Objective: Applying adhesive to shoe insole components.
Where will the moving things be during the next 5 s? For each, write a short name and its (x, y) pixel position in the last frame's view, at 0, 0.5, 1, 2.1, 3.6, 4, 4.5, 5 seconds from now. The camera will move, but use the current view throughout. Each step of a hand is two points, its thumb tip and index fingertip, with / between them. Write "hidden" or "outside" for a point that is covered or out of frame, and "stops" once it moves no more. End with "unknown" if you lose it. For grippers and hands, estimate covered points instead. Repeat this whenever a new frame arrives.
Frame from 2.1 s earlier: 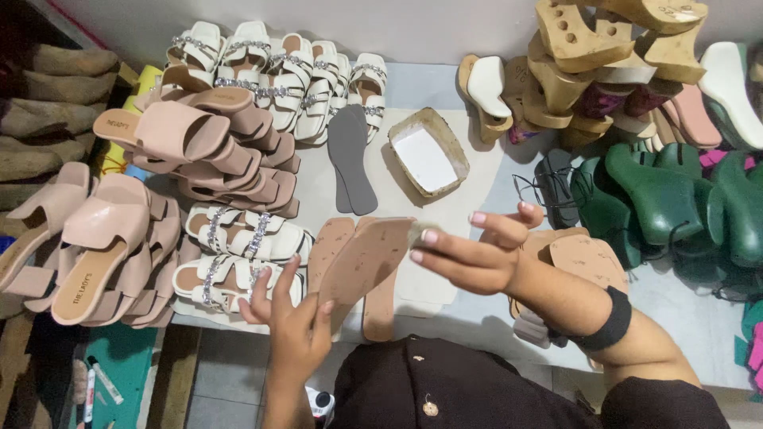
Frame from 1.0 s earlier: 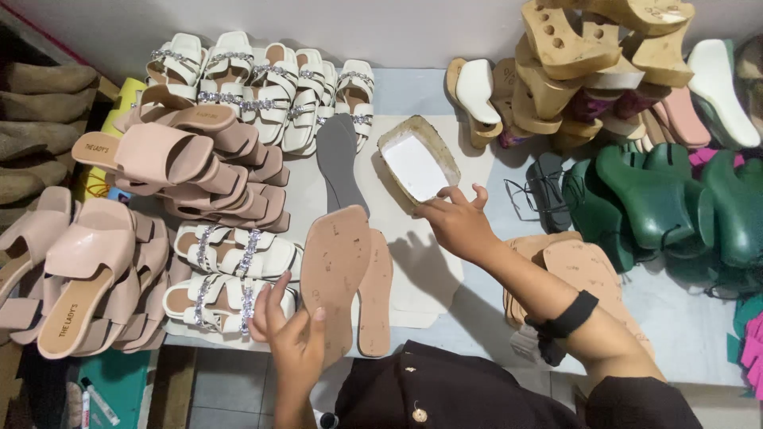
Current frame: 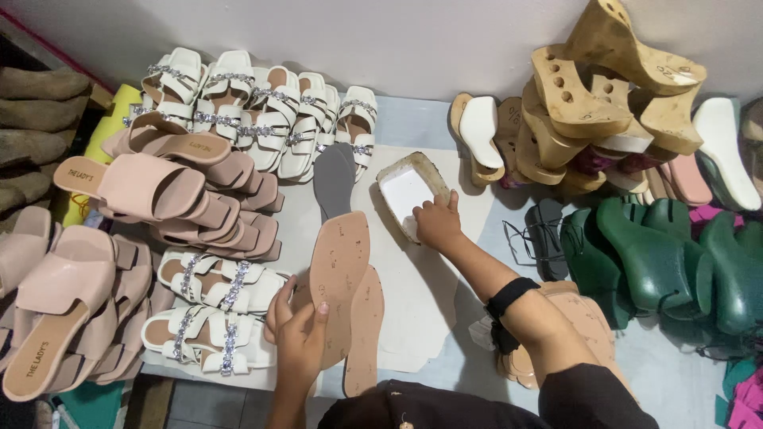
tan insole with grey backing: (337, 286) (341, 291) (336, 316) (311, 328) (299, 294) (298, 286) (292, 278) (263, 281)
small grey glue sponge: (421, 238) (420, 222) (387, 273) (347, 300) (334, 347) (342, 351) (347, 345) hidden
left hand: (326, 306)/(327, 304) (323, 320)/(321, 313) (314, 356)/(316, 350) (292, 379)/(290, 385) (282, 339)/(289, 314) (282, 336)/(297, 318) (274, 338)/(298, 325) (259, 330)/(285, 321)
right hand: (426, 223)/(420, 218) (429, 237)/(414, 236) (397, 284)/(373, 294) (369, 300)/(345, 306) (354, 354)/(329, 356) (362, 353)/(339, 356) (364, 349)/(341, 350) (387, 326)/(365, 325)

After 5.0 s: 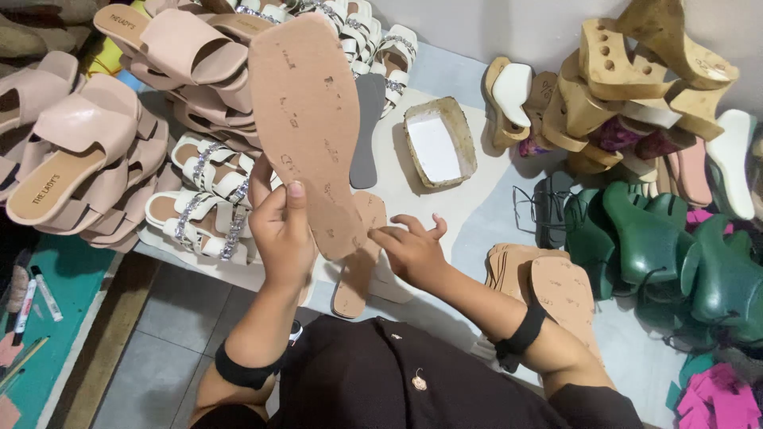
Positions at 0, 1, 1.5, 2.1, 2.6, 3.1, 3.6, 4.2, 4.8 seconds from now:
tan insole with grey backing: (311, 141) (379, 191) (359, 228) (329, 248) (315, 251) (316, 238) (329, 239) (375, 263) (377, 257)
small grey glue sponge: hidden hidden hidden (433, 167) (442, 162) (442, 163) (429, 184) (396, 240) (410, 232)
left hand: (300, 182)/(318, 190) (203, 252)/(125, 249) (372, 250)/(350, 215) (335, 240)/(328, 230) (315, 234)/(304, 224) (322, 229)/(314, 221) (335, 222)/(325, 225) (386, 259)/(376, 259) (384, 262)/(373, 260)
right hand: (392, 241)/(373, 235) (406, 183)/(409, 163) (382, 229)/(386, 213) (435, 178)/(429, 160) (451, 170)/(439, 164) (449, 170)/(440, 168) (449, 152)/(436, 147) (395, 254)/(392, 252) (408, 246)/(411, 245)

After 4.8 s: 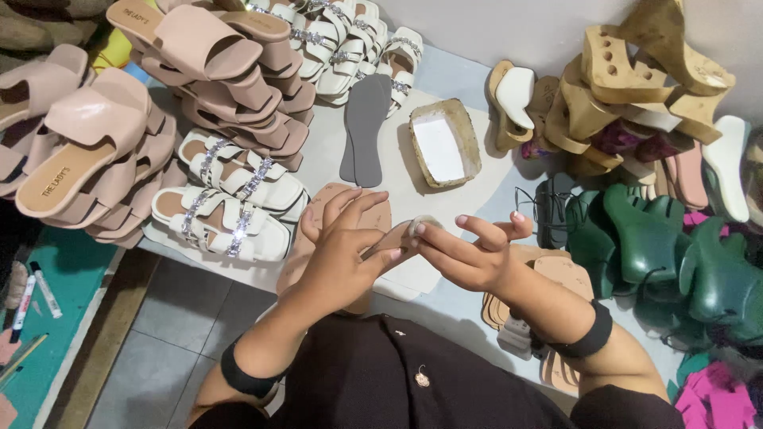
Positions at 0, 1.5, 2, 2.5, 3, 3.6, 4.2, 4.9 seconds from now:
tan insole with grey backing: (387, 253) (370, 250) (321, 243) (292, 234) (290, 223) (295, 221) (337, 205) (367, 255)
small grey glue sponge: (421, 228) (417, 236) (451, 222) hidden hidden hidden (449, 153) (404, 190)
left hand: (395, 258)/(383, 255) (384, 262)/(376, 258) (327, 227)/(324, 212) (278, 208)/(280, 198) (272, 197)/(273, 186) (281, 202)/(282, 192) (322, 183)/(320, 176) (374, 224)/(370, 215)
right hand: (418, 242)/(422, 241) (415, 252)/(413, 249) (465, 229)/(453, 227) (444, 163)/(442, 155) (440, 168)/(437, 164) (442, 166)/(440, 162) (451, 158)/(447, 149) (419, 197)/(397, 200)

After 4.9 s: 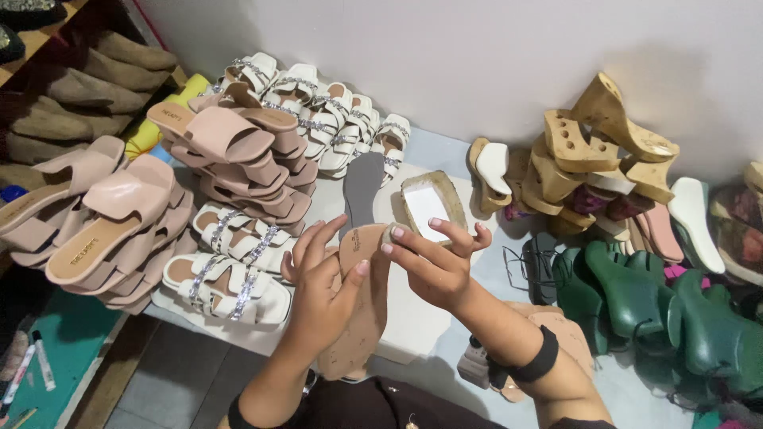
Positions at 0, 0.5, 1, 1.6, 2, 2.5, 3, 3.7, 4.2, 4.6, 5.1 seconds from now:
tan insole with grey backing: (360, 298) (336, 300) (338, 280) (341, 254) (337, 267) (355, 252) (331, 221) (301, 247) (306, 273) (315, 282) (317, 309)
small grey glue sponge: (391, 237) (368, 267) (365, 275) (360, 281) (389, 278) (379, 258) (369, 290) (337, 356) (364, 312) hidden hidden
left hand: (366, 268)/(362, 261) (344, 266)/(340, 263) (346, 257)/(333, 271) (339, 237)/(333, 234) (317, 224)/(311, 211) (329, 212)/(332, 211) (307, 189)/(314, 181) (271, 200)/(276, 203) (290, 218)/(289, 213) (310, 262)/(303, 263) (364, 301)/(358, 297)
right hand: (405, 243)/(385, 245) (379, 272)/(363, 272) (372, 282)/(361, 280) (382, 288)/(357, 287) (398, 287)/(382, 286) (387, 267)/(372, 264) (390, 297)/(366, 298) (356, 363)/(335, 366) (375, 326)/(359, 324) (421, 312)/(412, 307) (382, 311)/(370, 254)

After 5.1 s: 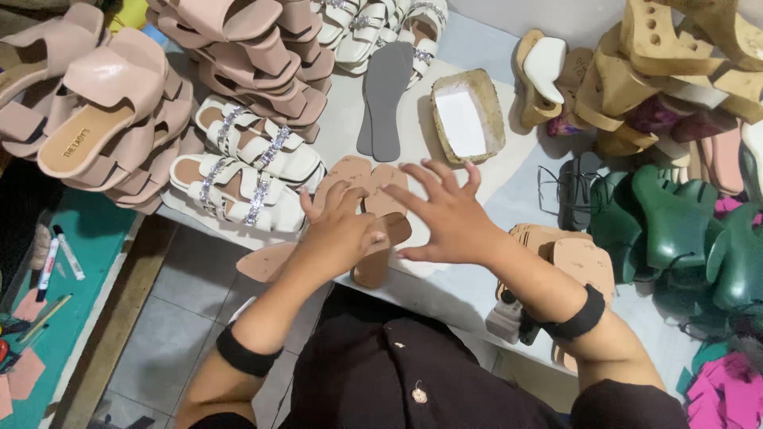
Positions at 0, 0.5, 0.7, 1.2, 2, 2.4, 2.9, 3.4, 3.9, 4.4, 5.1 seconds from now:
tan insole with grey backing: (328, 247) (355, 211) (370, 186) (342, 195) (324, 196) (335, 198) stops
tan insole with grey backing: (386, 101) (386, 101) (386, 101) (386, 101) (386, 101) (386, 101) (386, 101) (391, 110) (405, 58) (263, 289) (306, 269)
left hand: (379, 236)/(372, 230) (380, 230)/(372, 213) (341, 246)/(336, 221) (313, 279)/(315, 253) (308, 274)/(316, 240) (310, 273)/(315, 234) (306, 243)/(304, 207) (324, 266)/(313, 238) (321, 247)/(308, 218) (314, 299)/(309, 267) (306, 283)/(306, 270)
right hand: (398, 249)/(389, 185) (398, 263)/(411, 223) (392, 254)/(413, 221) (343, 244)/(382, 230) (316, 246)/(351, 232) (327, 247)/(355, 234) (387, 185)/(407, 175) (382, 155)/(409, 147) (412, 125)/(423, 119) (326, 312)/(346, 267) (437, 245)/(451, 226)

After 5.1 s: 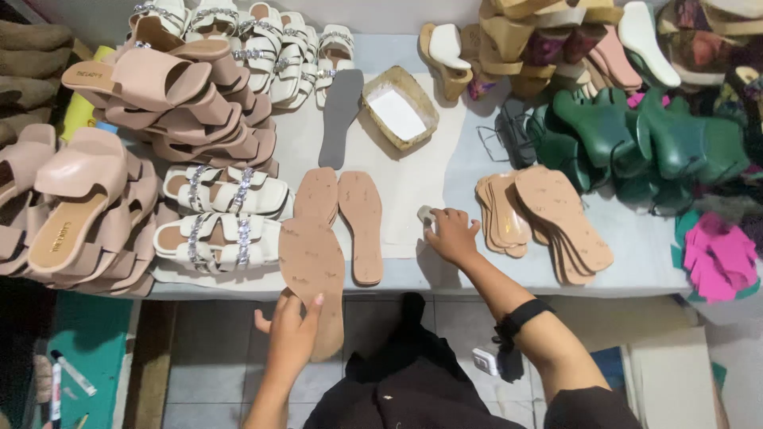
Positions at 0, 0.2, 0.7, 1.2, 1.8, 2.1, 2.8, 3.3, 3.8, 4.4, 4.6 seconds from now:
tan insole with grey backing: (315, 280) (326, 252) (336, 214) (298, 185) (324, 161) (360, 135) (365, 156) (371, 154) (379, 145) (330, 142) (348, 141)
small grey glue sponge: (426, 214) (428, 223) (409, 139) (414, 122) (421, 95) (427, 74) (404, 114) (394, 109) (398, 99) (410, 114) (408, 105)
left hand: (319, 301)/(315, 292) (328, 280)/(321, 277) (328, 251)/(324, 244) (304, 231)/(302, 237) (325, 208)/(321, 206) (354, 186)/(350, 196) (361, 211)/(349, 212) (366, 212)/(350, 212) (371, 213)/(356, 226) (327, 205)/(320, 225) (337, 205)/(325, 222)
right hand: (425, 234)/(431, 214) (430, 239)/(430, 222) (414, 149)/(406, 145) (413, 144)/(409, 142) (418, 140)/(418, 139) (434, 96)/(428, 83) (404, 143)/(398, 148) (412, 123)/(393, 133) (420, 120)/(402, 122) (423, 135)/(410, 134) (416, 126)/(406, 125)

